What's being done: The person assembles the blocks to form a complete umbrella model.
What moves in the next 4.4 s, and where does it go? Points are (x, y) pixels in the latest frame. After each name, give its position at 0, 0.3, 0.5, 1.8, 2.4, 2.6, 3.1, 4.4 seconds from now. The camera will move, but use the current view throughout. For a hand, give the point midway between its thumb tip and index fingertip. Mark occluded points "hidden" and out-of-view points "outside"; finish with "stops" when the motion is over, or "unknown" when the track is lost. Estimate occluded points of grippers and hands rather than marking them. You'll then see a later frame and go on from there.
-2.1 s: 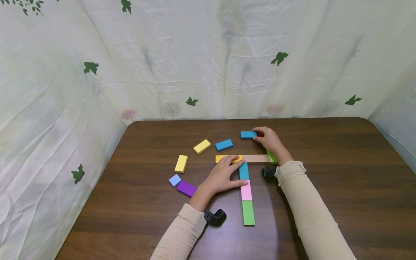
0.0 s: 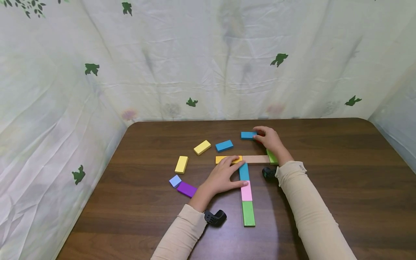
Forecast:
right hand: (247, 133) (249, 130) (250, 129) (254, 133) (258, 142) (258, 144) (259, 148) (259, 150)

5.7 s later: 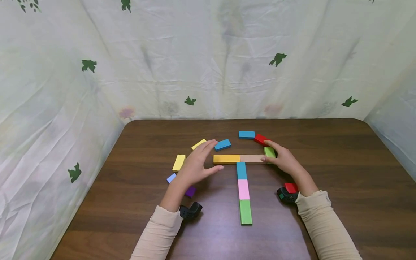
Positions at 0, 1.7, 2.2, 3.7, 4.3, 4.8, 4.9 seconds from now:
yellow rectangular block: (179, 163) (179, 163) (179, 164) (182, 157) (192, 155) (200, 156) (201, 157)
left hand: (214, 155) (177, 157) (175, 160) (178, 155) (188, 154) (196, 156) (197, 156)

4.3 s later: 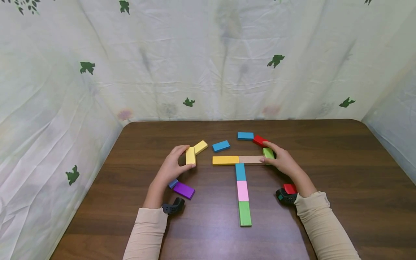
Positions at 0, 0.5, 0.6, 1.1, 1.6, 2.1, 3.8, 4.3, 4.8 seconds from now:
yellow rectangular block: (190, 157) (199, 157) (200, 158) (204, 162) (204, 163) (206, 161) (208, 157) stops
left hand: (186, 156) (195, 157) (196, 157) (199, 161) (200, 161) (202, 160) (203, 157) stops

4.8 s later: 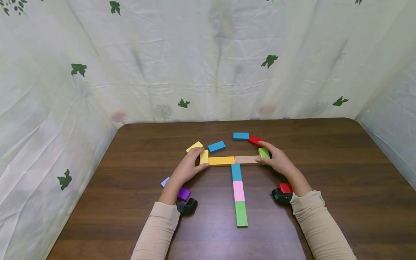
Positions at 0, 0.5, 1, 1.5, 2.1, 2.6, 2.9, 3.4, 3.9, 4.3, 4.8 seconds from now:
left hand: (201, 156) (201, 151) (205, 148) (207, 147) (207, 147) (206, 145) (204, 143) stops

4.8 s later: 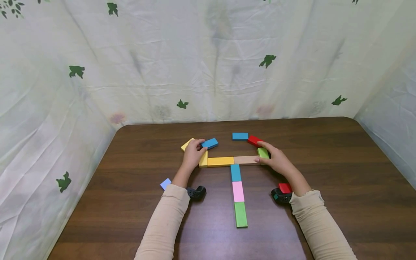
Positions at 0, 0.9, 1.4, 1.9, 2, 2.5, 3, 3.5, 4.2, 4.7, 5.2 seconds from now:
left hand: (200, 144) (199, 144) (199, 144) (200, 144) (200, 144) (199, 142) (192, 136) (183, 138) (181, 144) (182, 144) (186, 139)

